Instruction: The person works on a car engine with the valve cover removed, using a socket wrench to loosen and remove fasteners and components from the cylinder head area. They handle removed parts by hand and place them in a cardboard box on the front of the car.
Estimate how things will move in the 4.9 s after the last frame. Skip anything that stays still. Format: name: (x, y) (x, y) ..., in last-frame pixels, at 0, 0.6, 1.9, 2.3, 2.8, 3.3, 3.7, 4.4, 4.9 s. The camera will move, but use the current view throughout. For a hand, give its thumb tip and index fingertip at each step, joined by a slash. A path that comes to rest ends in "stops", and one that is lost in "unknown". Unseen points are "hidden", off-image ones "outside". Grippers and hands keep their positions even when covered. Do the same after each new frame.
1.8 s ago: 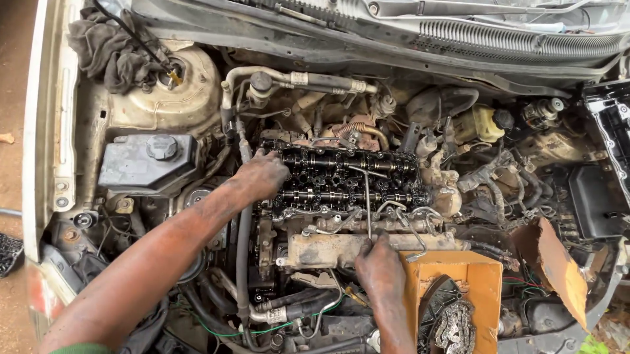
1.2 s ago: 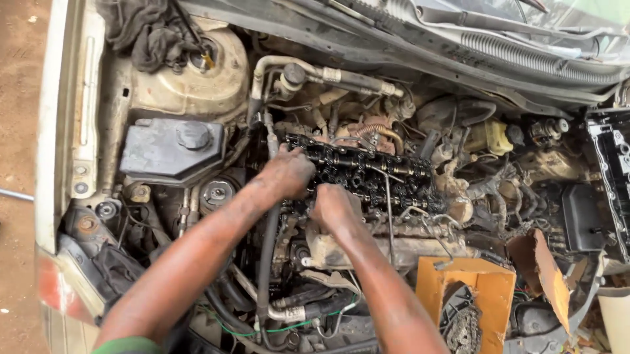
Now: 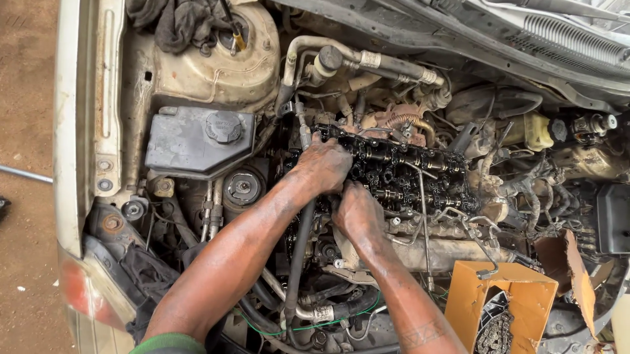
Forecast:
left hand: (332, 180)/(338, 173) (334, 172)/(338, 169) (336, 182)/(344, 176) (341, 179)/(346, 167) (339, 176)/(340, 171) (333, 179)/(340, 175) (332, 178)/(341, 175) (328, 176)/(339, 175) (331, 176)/(350, 166)
right hand: (344, 205)/(351, 195) (341, 200)/(349, 193) (339, 197)/(355, 197) (341, 199)/(353, 195) (343, 200)/(355, 192) (342, 204)/(353, 191) (347, 214)/(357, 183) stops

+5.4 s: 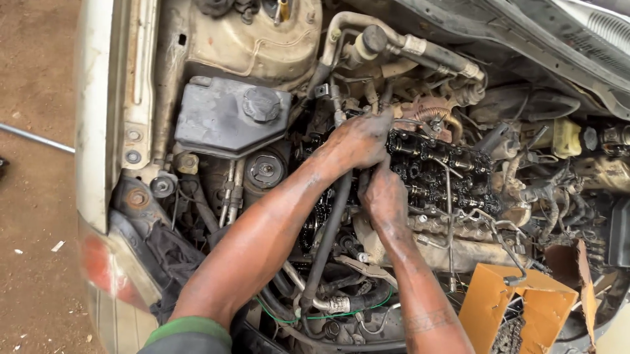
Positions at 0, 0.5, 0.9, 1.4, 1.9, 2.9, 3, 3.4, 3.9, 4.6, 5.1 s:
small oily metal rocker arm: hidden hidden hidden hidden hidden (423, 351) outside outside outside outside outside
left hand: (376, 153)/(380, 134) (375, 145)/(382, 131) (377, 145)/(385, 133) (374, 151)/(384, 135) (374, 146)/(386, 136) (396, 202)/(419, 175) (424, 301)/(438, 258) outside outside outside outside
right hand: (368, 169)/(380, 165) (370, 181)/(386, 161) (370, 172)/(382, 167) (369, 172)/(379, 168) (371, 172)/(370, 179) (451, 323)/(435, 318) (460, 350)/(453, 344) outside outside outside outside

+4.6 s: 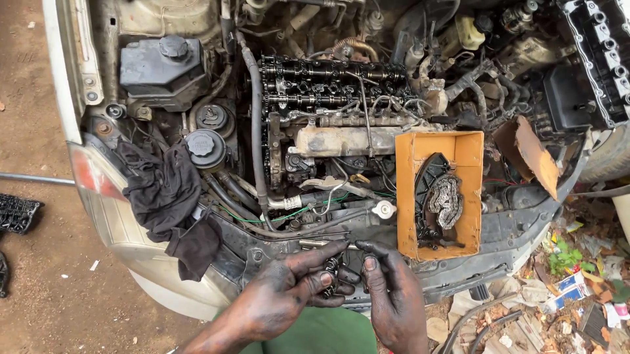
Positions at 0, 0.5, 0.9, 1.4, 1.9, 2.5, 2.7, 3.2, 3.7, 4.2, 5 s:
small oily metal rocker arm: (332, 274) (326, 276) (312, 252) (327, 257) (342, 262) (346, 267) (347, 267) (345, 262) (340, 267) (342, 265) (345, 262)
small dark green cloth scrap: hidden hidden (348, 285) (362, 273) (350, 276) (348, 285) (348, 288) (349, 283) (347, 286) (363, 289) (345, 287)
left hand: (329, 279)/(348, 249) (315, 286)/(329, 244) (307, 266)/(311, 234) (321, 262)/(330, 242) (339, 272)/(346, 255) (344, 275)/(354, 255) (343, 279)/(355, 259) (340, 271)/(348, 251) (333, 274)/(342, 254) (336, 273)/(347, 250) (340, 270)/(347, 251)
right hand: (370, 262)/(364, 248) (366, 267)/(371, 277) (342, 289)/(355, 294) (366, 268)/(366, 266) (349, 269)/(351, 266) (350, 276)/(358, 268) (350, 274)/(356, 268) (351, 272)/(355, 269) (352, 269)/(357, 266) (370, 272)/(370, 265) (350, 270)/(349, 267)

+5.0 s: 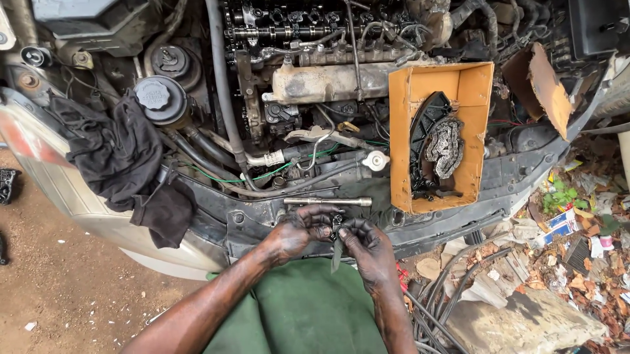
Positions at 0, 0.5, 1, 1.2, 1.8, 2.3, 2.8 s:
small oily metal rocker arm: (337, 225) (337, 226) (335, 237) (339, 245) (347, 257) stops
small dark green cloth scrap: (338, 251) (333, 250) (346, 242) (352, 241) hidden hidden hidden
left hand: (331, 234)/(338, 213) (330, 236)/(341, 216) (327, 248)/(341, 220) (328, 257)/(345, 224) (335, 268)/(352, 230) (335, 275)/(353, 231) (333, 269)/(350, 224)
right hand: (342, 234)/(341, 229) (340, 234)/(343, 230) (355, 227)/(355, 227) (353, 228)/(353, 227) (337, 254)/(350, 228) (333, 252)/(347, 228) (339, 253)/(348, 228)

